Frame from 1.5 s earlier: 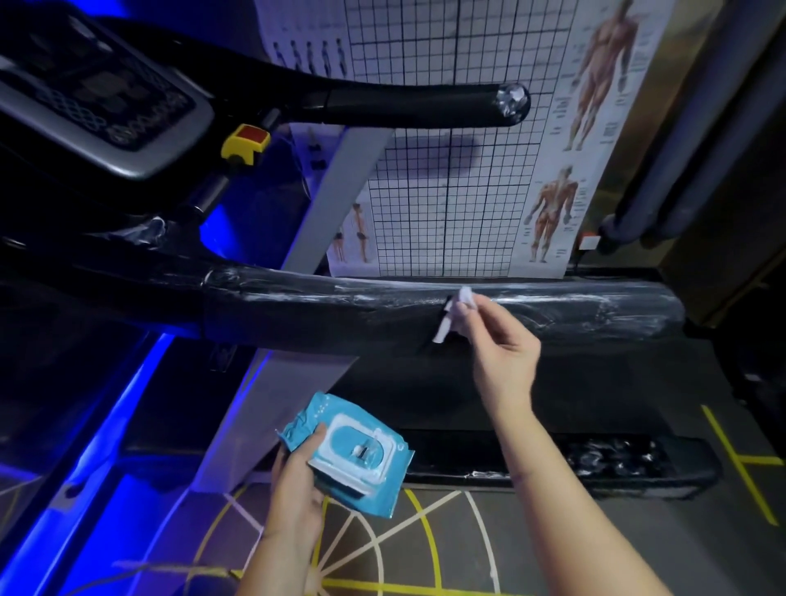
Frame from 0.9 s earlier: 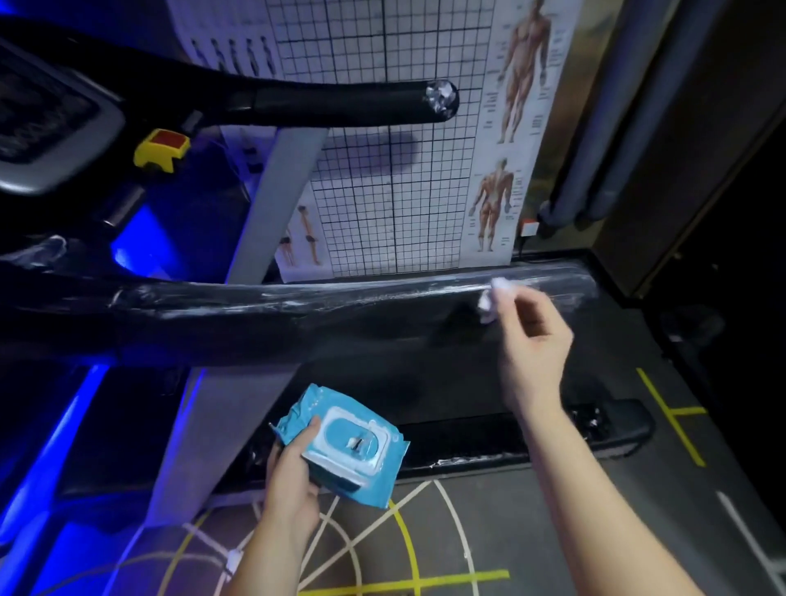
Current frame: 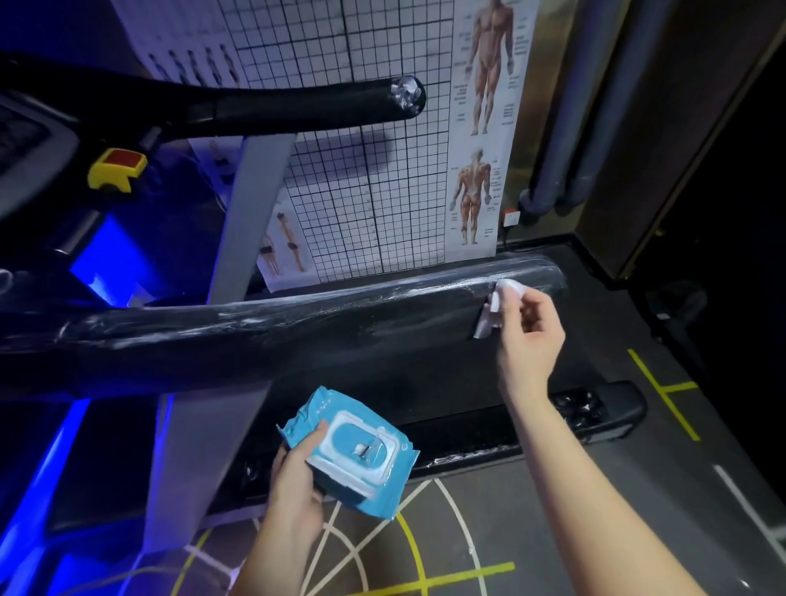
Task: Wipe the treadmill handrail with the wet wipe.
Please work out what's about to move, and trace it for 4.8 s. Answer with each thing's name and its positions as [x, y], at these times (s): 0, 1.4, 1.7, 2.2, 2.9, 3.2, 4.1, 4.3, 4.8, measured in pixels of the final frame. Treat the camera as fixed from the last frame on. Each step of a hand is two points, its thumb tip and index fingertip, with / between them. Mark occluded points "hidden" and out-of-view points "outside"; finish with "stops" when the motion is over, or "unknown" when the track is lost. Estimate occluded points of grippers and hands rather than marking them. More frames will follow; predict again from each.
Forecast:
teal wet wipe pack: [351, 452] [361, 449] [365, 453] [332, 467] [322, 475] [332, 474] [318, 479] [327, 467] [331, 470]
crumpled white wet wipe: [496, 305] [565, 280] [575, 302] [365, 355] [491, 320] [417, 327] [355, 333] [450, 323] [440, 330]
left hand: [327, 424]/[325, 419] [338, 427]/[336, 419] [344, 429]/[344, 422] [311, 445]/[314, 440] [301, 452]/[296, 445] [310, 453]/[303, 447] [295, 457]/[290, 450] [300, 450]/[303, 442] [308, 450]/[306, 444]
right hand: [507, 288]/[505, 290] [582, 266]/[571, 270] [585, 284]/[580, 295] [365, 350]/[363, 350] [503, 307]/[505, 308] [403, 349]/[411, 323] [356, 357]/[351, 337] [451, 335]/[457, 317] [439, 343]/[437, 331]

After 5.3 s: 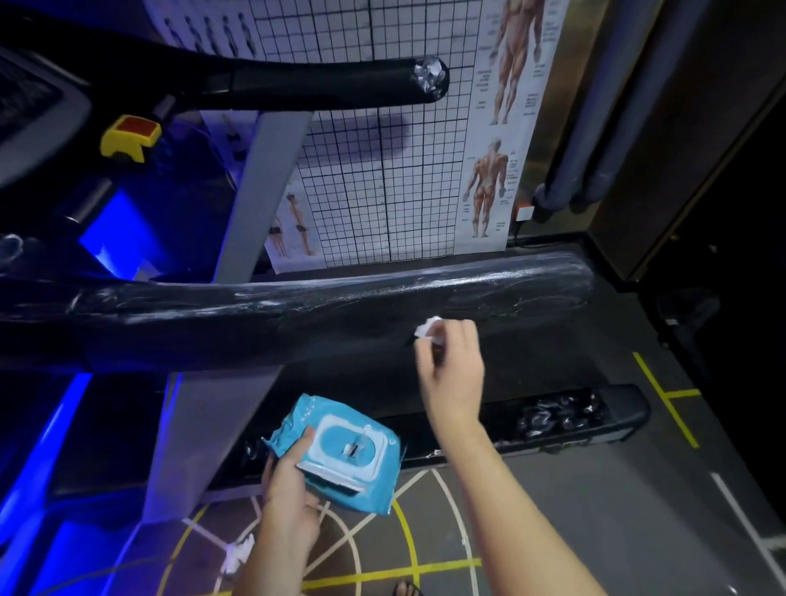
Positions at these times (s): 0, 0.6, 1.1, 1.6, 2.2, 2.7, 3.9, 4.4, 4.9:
teal wet wipe pack: [338, 453] [350, 444] [349, 446] [348, 447] [359, 441] [354, 448] [315, 462] [212, 475] [39, 487]
crumpled white wet wipe: [429, 329] [440, 310] [450, 316] [578, 298] [599, 283] [528, 298] [437, 325] [240, 322] outside
left hand: [316, 430]/[318, 423] [332, 422]/[335, 415] [330, 423]/[330, 417] [328, 425]/[330, 418] [339, 416]/[338, 412] [334, 423]/[334, 416] [289, 443]/[296, 435] [166, 457]/[190, 447] outside/[7, 450]
right hand: [427, 338]/[428, 334] [439, 326]/[439, 317] [447, 336]/[446, 322] [570, 296]/[573, 302] [606, 280]/[599, 280] [526, 307]/[525, 294] [439, 338]/[432, 328] [249, 335]/[241, 305] [7, 327]/outside

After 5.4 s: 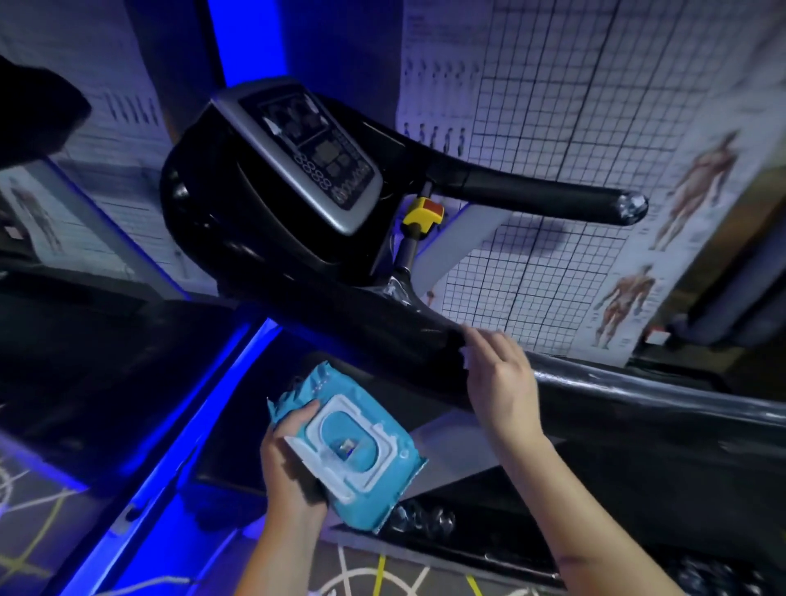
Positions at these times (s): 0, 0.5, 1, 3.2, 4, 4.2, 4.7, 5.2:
teal wet wipe pack: [346, 445] [367, 433] [394, 450] [610, 490] [711, 505] [707, 504] [701, 502] [576, 470]
crumpled white wet wipe: [467, 354] [483, 362] [500, 371] [782, 421] outside outside outside [638, 382]
left hand: [320, 405]/[327, 389] [345, 386]/[355, 372] [377, 399]/[387, 389] [600, 446]/[570, 422] [689, 464]/[676, 441] [689, 463]/[664, 437] [677, 462]/[667, 442] [572, 438]/[536, 415]
right hand: [479, 353]/[473, 324] [518, 379]/[514, 347] [505, 367]/[506, 353] outside outside outside outside [643, 384]/[644, 361]

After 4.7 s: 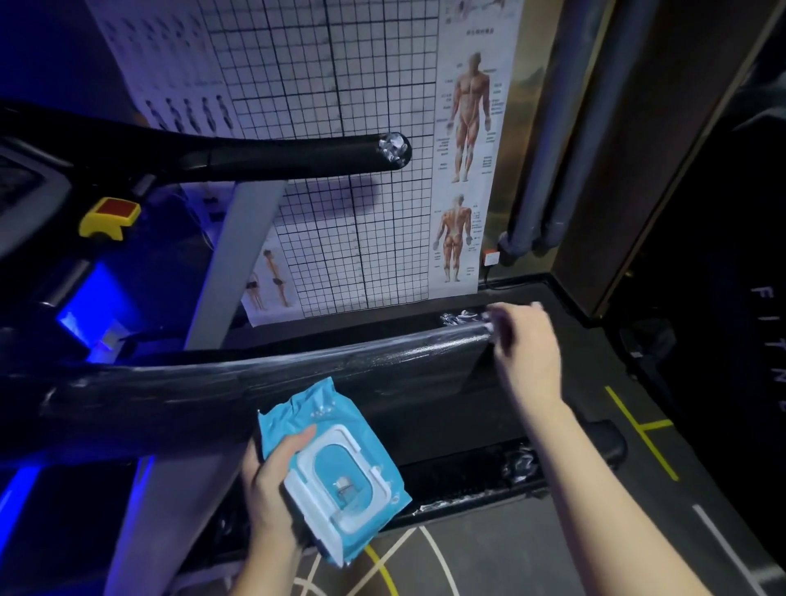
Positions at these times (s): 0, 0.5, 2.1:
teal wet wipe pack: [333, 469] [158, 507] outside
crumpled white wet wipe: [493, 327] [243, 372] [89, 366]
left hand: [310, 437]/[302, 418] [139, 475]/[128, 453] outside
right hand: [502, 323]/[492, 316] [251, 372]/[244, 348] [85, 367]/[77, 368]

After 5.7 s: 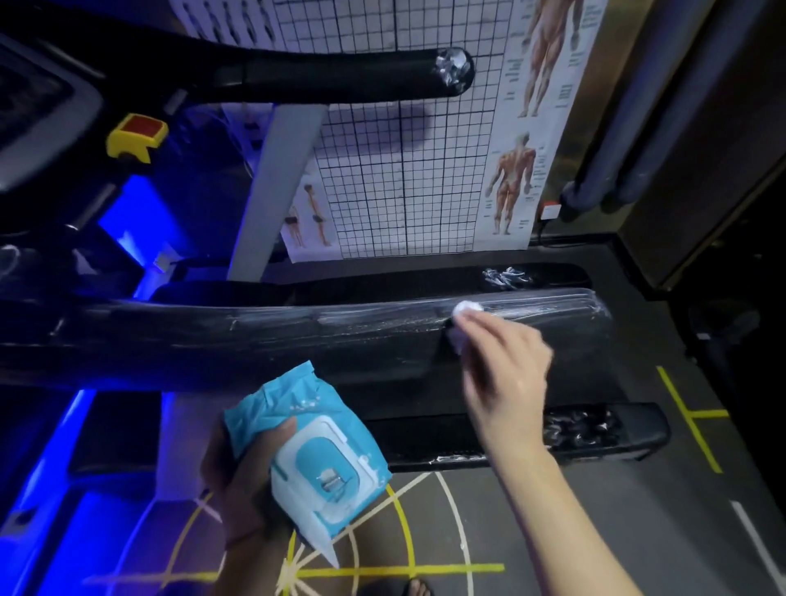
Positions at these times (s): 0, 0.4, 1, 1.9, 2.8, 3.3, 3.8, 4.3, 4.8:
teal wet wipe pack: [311, 452] [208, 483] outside outside outside outside outside outside outside
crumpled white wet wipe: hidden [429, 343] [166, 482] outside outside stops
left hand: [360, 558]/[332, 550] [180, 461]/[162, 451] outside outside outside outside outside outside outside

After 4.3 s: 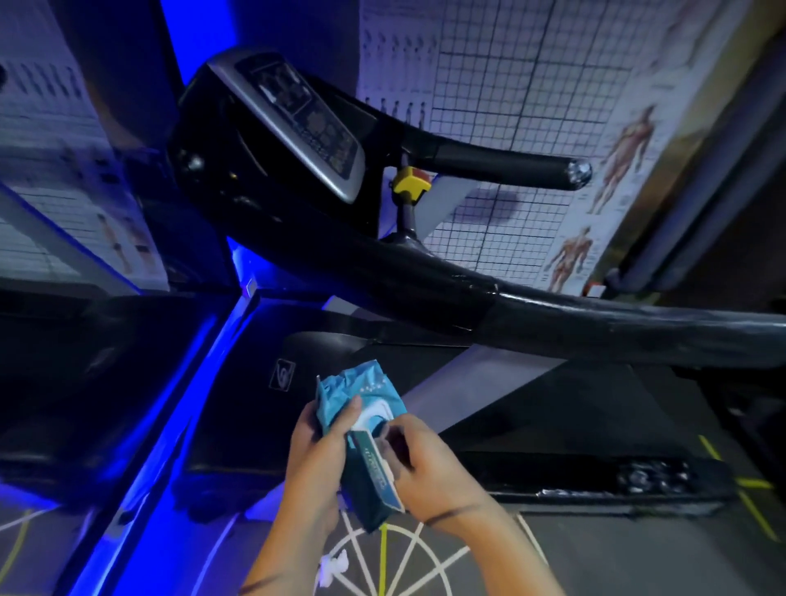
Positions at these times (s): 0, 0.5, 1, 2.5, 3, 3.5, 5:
teal wet wipe pack: [364, 440] [366, 423] [351, 418] [315, 419] [363, 455] [365, 456] [360, 476]
fresh white wet wipe: hidden hidden [369, 439] [340, 442] [348, 371] [343, 392] [344, 392]
left hand: [359, 400]/[353, 392] [346, 382]/[345, 371] [337, 371]/[337, 361] [300, 372]/[288, 359] [341, 393]/[339, 383] [357, 385]/[345, 383] [344, 381]/[341, 395]
right hand: [372, 440]/[378, 446] [394, 421]/[399, 420] [373, 441]/[375, 431] [348, 448]/[355, 456] [360, 376]/[364, 389] [360, 392]/[367, 366] [337, 412]/[357, 369]

